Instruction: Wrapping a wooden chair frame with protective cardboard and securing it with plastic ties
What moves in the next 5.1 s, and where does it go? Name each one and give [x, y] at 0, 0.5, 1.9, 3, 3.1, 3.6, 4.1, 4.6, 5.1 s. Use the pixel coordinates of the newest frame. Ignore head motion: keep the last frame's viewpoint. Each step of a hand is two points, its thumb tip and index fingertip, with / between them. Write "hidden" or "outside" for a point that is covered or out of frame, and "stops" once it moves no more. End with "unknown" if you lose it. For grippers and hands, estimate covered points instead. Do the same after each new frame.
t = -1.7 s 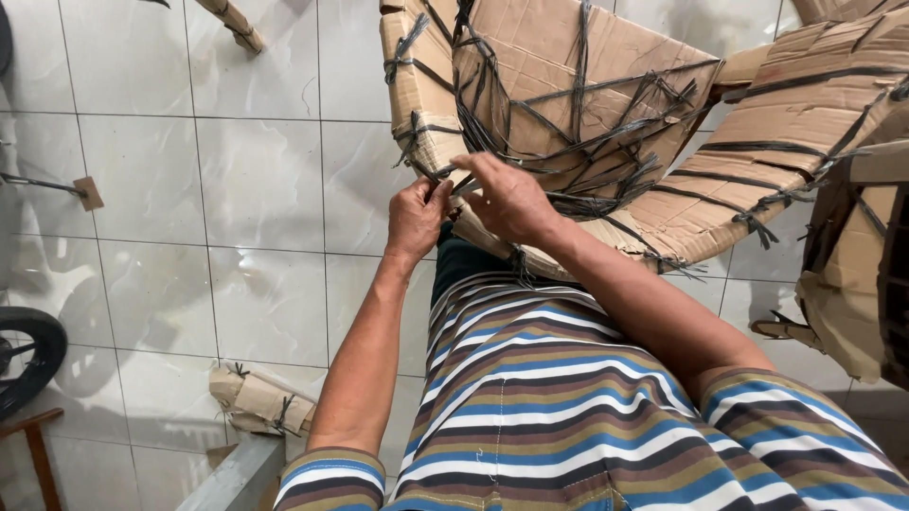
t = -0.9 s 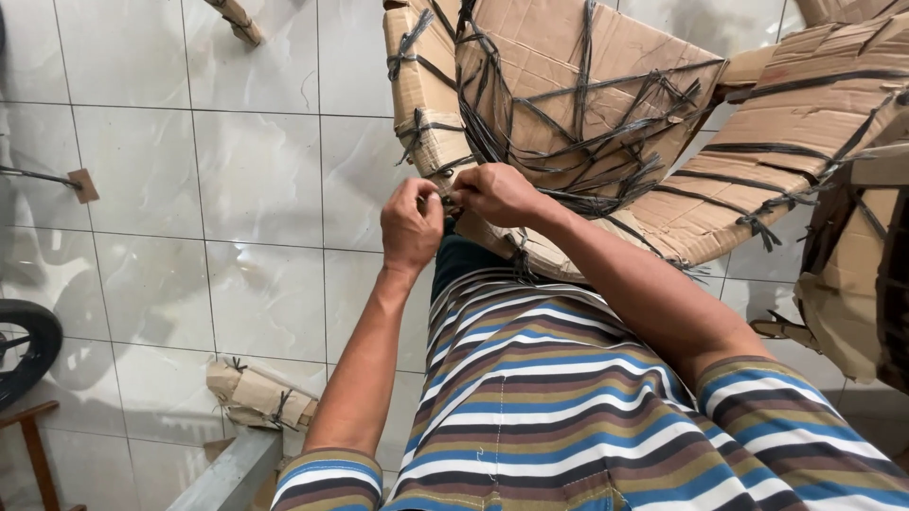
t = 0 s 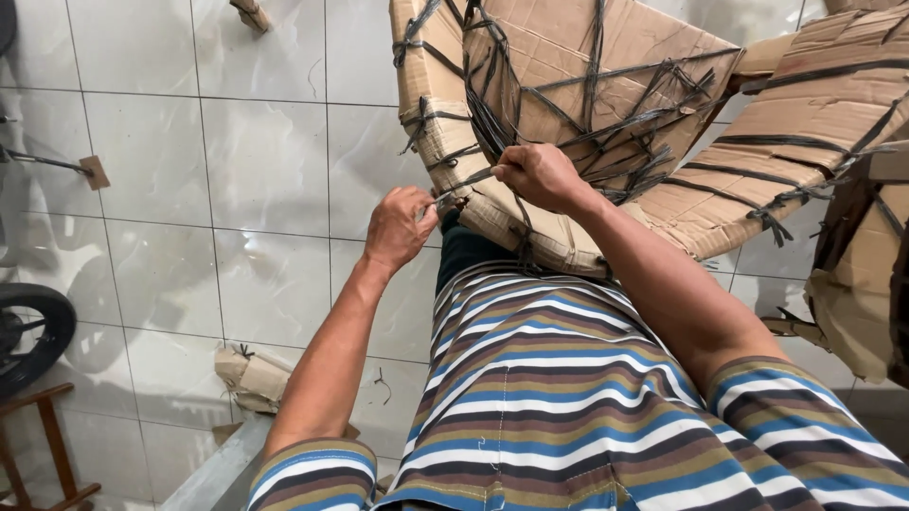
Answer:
dark plastic tie: [457, 189] [460, 192] [473, 178] [477, 176] [475, 177] [458, 171] [440, 165] [447, 172] [455, 179]
left hand: [434, 206]/[433, 209] [433, 225]/[433, 236] [458, 179]/[450, 169] [459, 174]/[462, 172] [466, 180]/[465, 168] [470, 183]/[467, 185] [451, 164]/[450, 168] [452, 193]/[441, 165] [446, 184]/[449, 178]
right hand: [494, 172]/[498, 175] [500, 170]/[503, 176] [505, 148]/[508, 168] [513, 161]/[514, 171] [503, 163]/[507, 174] [463, 161]/[446, 157] [456, 181]/[453, 173] [456, 176]/[454, 169] [455, 183]/[457, 181]

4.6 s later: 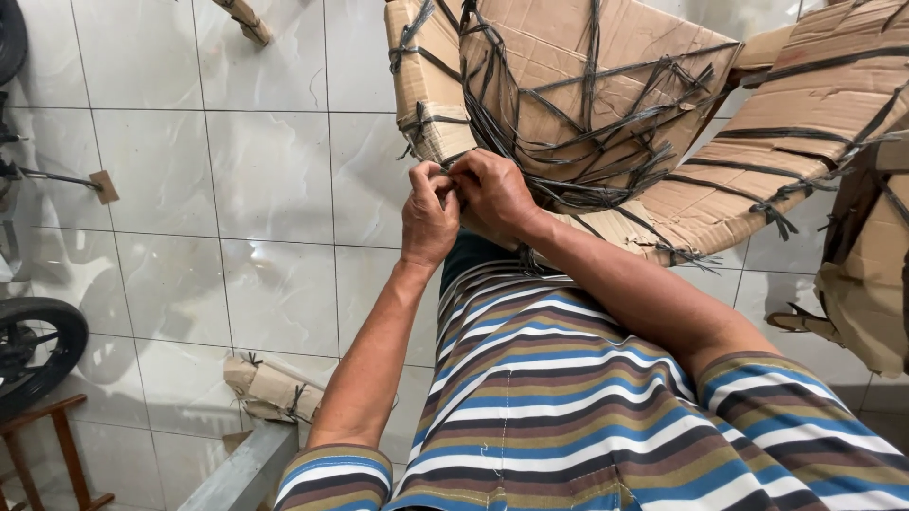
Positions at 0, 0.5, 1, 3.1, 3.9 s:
dark plastic tie: [446, 175] [454, 181] [457, 187] [465, 172] [465, 172]
left hand: [451, 195]/[440, 169] [444, 187]/[448, 181] [457, 196]/[451, 185] unknown
right hand: [455, 179]/[452, 172] [454, 186]/[456, 183] [455, 183]/[456, 188] [638, 185]/[632, 187] [584, 202]/[590, 208]

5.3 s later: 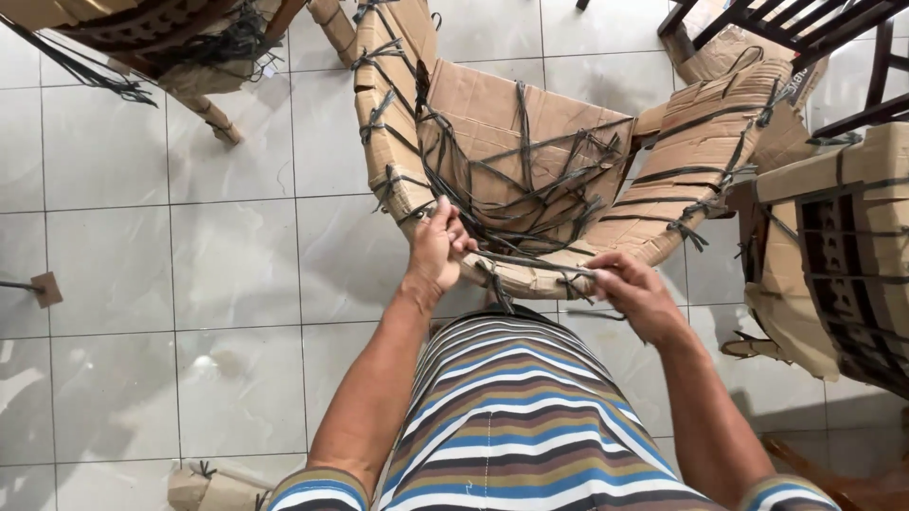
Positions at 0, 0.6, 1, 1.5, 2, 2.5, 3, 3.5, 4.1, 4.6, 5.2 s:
dark plastic tie: [528, 263] [587, 273] [593, 247] [509, 269] [537, 261] [529, 253] [493, 222] [469, 247] [431, 294] [493, 220] [476, 227]
left hand: [445, 196]/[458, 212] [392, 220]/[417, 236] [377, 277]/[384, 282] [501, 268]/[502, 258] [497, 293]/[489, 291] [497, 317]/[491, 314] [449, 300]/[446, 298] [459, 287]/[441, 285] [424, 310]/[423, 316] [460, 264]/[470, 260] [478, 241]/[482, 234]
right hand: [600, 274]/[588, 261] [770, 278]/[774, 272] [833, 196]/[822, 186] [513, 276]/[492, 252] [571, 227]/[573, 232] [576, 196]/[578, 202] [506, 211]/[505, 213] [474, 246]/[470, 251] [518, 202]/[526, 206] [541, 194]/[547, 200] [485, 183]/[470, 194]

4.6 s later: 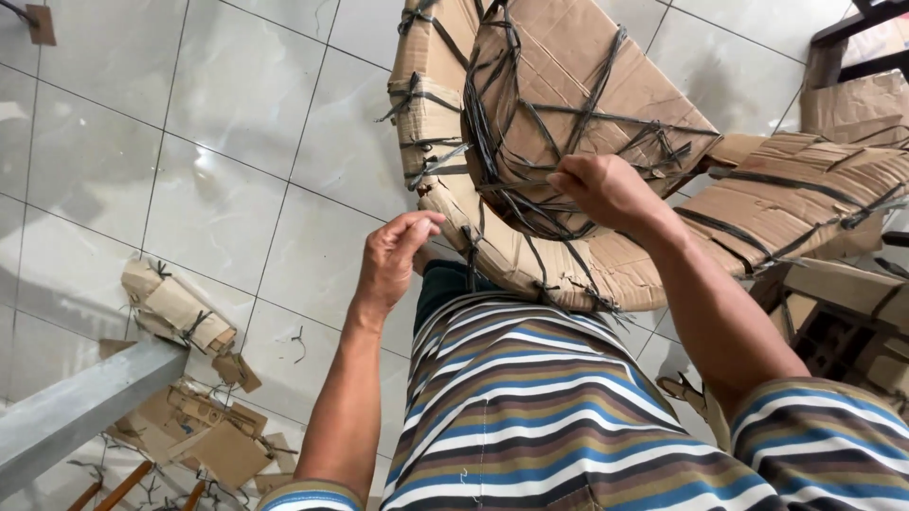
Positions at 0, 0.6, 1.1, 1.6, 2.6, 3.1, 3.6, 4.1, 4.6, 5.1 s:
dark plastic tie: [490, 192] [464, 194] [455, 205] [467, 201] [432, 201] [443, 205] [453, 216] [466, 207] [454, 199] [425, 193]
left hand: [428, 226]/[442, 225] [462, 207]/[470, 200] [452, 206]/[457, 196] [449, 209]/[453, 212] [428, 192]/[425, 186] [453, 230]/[439, 223] [437, 235]/[432, 244] [423, 238]/[432, 251] [460, 212]/[457, 210] [444, 205]/[445, 209]
right hand: [557, 184]/[561, 192] [493, 154]/[474, 155] [470, 191]/[476, 196] [507, 194]/[497, 172] [449, 229]/[459, 231] [444, 222]/[445, 222] [458, 198]/[466, 197] [511, 184]/[519, 193] [465, 193]/[469, 208] [447, 206]/[445, 204]

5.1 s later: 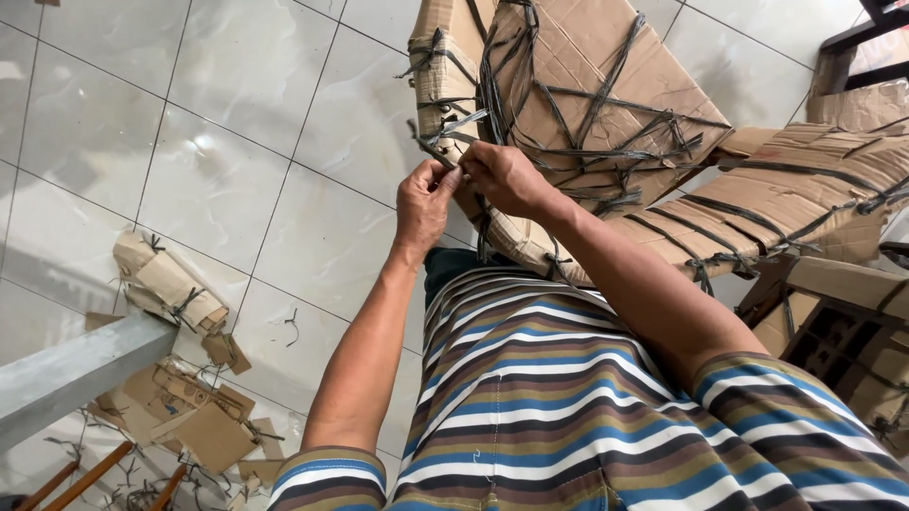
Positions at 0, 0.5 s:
left hand: [462, 170]/[462, 174] [456, 189]/[445, 163]

